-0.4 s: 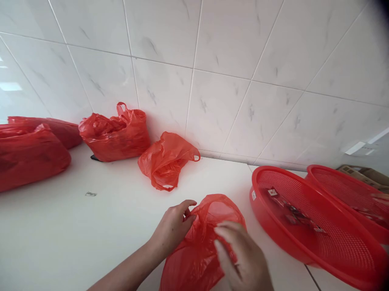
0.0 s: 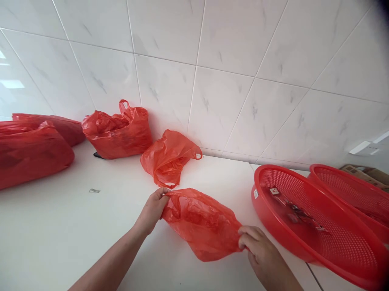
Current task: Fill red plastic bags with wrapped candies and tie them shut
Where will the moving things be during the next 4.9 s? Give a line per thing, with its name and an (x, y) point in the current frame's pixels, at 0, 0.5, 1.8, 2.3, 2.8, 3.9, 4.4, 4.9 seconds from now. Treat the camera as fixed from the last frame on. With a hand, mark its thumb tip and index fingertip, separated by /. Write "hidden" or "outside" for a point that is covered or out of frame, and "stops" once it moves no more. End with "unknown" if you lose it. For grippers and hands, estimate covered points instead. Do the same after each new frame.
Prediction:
red plastic bag: (202, 224) (209, 224) (214, 224) (216, 230) (217, 225) (217, 228) stops
handful of wrapped candies: (299, 215) (299, 215) (299, 215) (299, 215) (290, 208) (214, 231) stops
red and white wrapped candy: (275, 191) (275, 191) (275, 191) (275, 191) (275, 191) (271, 188) (289, 201) (313, 219)
left hand: (171, 196)/(173, 198) (195, 231)/(201, 234) (188, 204)/(186, 194) (191, 206)/(192, 197) (192, 206)/(193, 194) stops
right hand: (254, 257)/(238, 253) (214, 227)/(208, 215) (270, 203)/(265, 199) unknown

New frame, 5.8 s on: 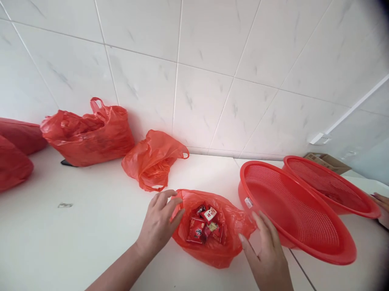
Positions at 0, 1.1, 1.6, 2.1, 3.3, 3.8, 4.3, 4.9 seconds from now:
red plastic bag: (210, 228) (211, 205) (204, 239) (214, 217) (208, 213) (195, 222) (199, 224) (196, 225)
handful of wrapped candies: (204, 230) hidden (180, 239) hidden hidden hidden hidden hidden
red and white wrapped candy: (210, 213) hidden (191, 220) hidden hidden hidden hidden hidden
left hand: (181, 209)/(184, 204) (158, 162)/(155, 164) (128, 274)/(142, 198) (184, 209)/(185, 213) (175, 182)/(185, 181) (191, 194)/(189, 193) (196, 206)/(195, 181) (190, 188)/(187, 198)
right hand: (244, 233)/(253, 211) (288, 182)/(292, 184) (252, 256)/(249, 211) unknown

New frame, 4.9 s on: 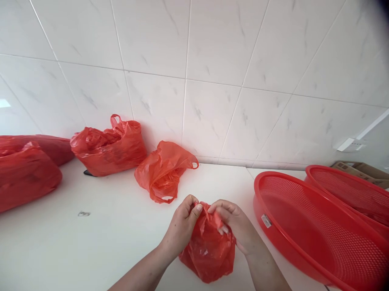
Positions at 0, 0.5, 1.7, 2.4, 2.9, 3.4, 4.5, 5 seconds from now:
red plastic bag: (208, 247) (208, 246) (206, 251) (210, 252) (214, 259) hidden (49, 235) (49, 235)
left hand: (201, 203)/(198, 213) (205, 213)/(202, 217) unknown
right hand: (217, 207)/(211, 214) (216, 211)/(206, 202) (207, 242)/(205, 234) (230, 226)/(223, 226) (223, 232)/(217, 228) (216, 238)/(211, 235) (172, 200)/(170, 185) (206, 216)/(204, 215)

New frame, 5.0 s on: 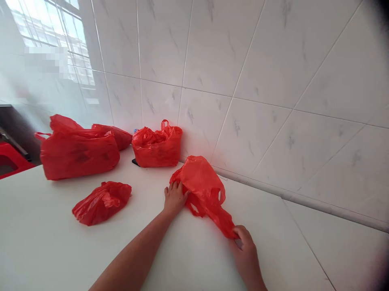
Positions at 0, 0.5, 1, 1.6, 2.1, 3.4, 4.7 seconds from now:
red plastic bag: (220, 217) (295, 244) (260, 266) (269, 257) (249, 287) outside outside
crumpled red plastic bag holding spare bags: (198, 181) (202, 182) (225, 193) stops
left hand: (188, 190)/(184, 182) (192, 192)/(186, 182) (226, 254)/(231, 230) (238, 262)/(241, 236) (279, 290)/(273, 262) outside/(268, 264) unknown
right hand: (231, 236)/(228, 234) (314, 271)/(303, 257) (297, 272)/(284, 254) (310, 278)/(298, 264) (309, 281)/(300, 266) (286, 260)/(289, 276) outside/(255, 280)

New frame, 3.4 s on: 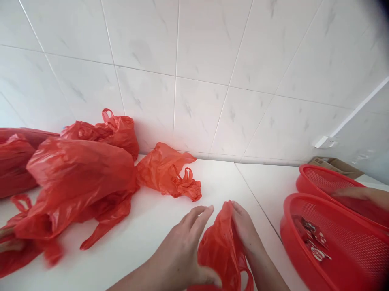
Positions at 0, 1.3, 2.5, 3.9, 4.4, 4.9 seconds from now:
red plastic bag: (222, 251) (192, 252) (189, 233) (195, 233) (199, 230) (200, 229)
large puffy red plastic bag: (85, 186) hidden (143, 162) stops
handful of wrapped candies: (314, 239) (314, 239) (314, 239) hidden hidden (264, 218)
right hand: (225, 204)/(228, 214) (218, 239)/(211, 228) (220, 257)/(205, 225) unknown

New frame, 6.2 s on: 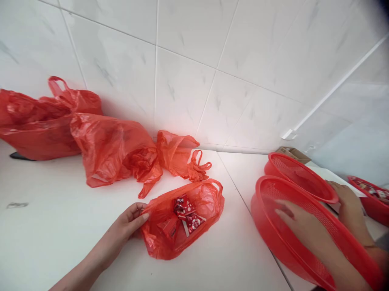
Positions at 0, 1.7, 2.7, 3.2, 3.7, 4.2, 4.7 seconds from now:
red plastic bag: (181, 218) (182, 210) (175, 205) (172, 218) (167, 230) (170, 230) (171, 228)
handful of wrapped candies: (187, 216) (176, 209) hidden hidden hidden hidden hidden
left hand: (151, 211)/(153, 211) (159, 237)/(153, 200) (152, 186)/(161, 186) (154, 188)/(151, 201) unknown
right hand: (279, 208)/(278, 206) (192, 210)/(195, 184) (207, 171)/(203, 181) (195, 182)/(186, 188) (162, 203)/(157, 197) (167, 201)/(163, 196) (171, 206)/(166, 189)

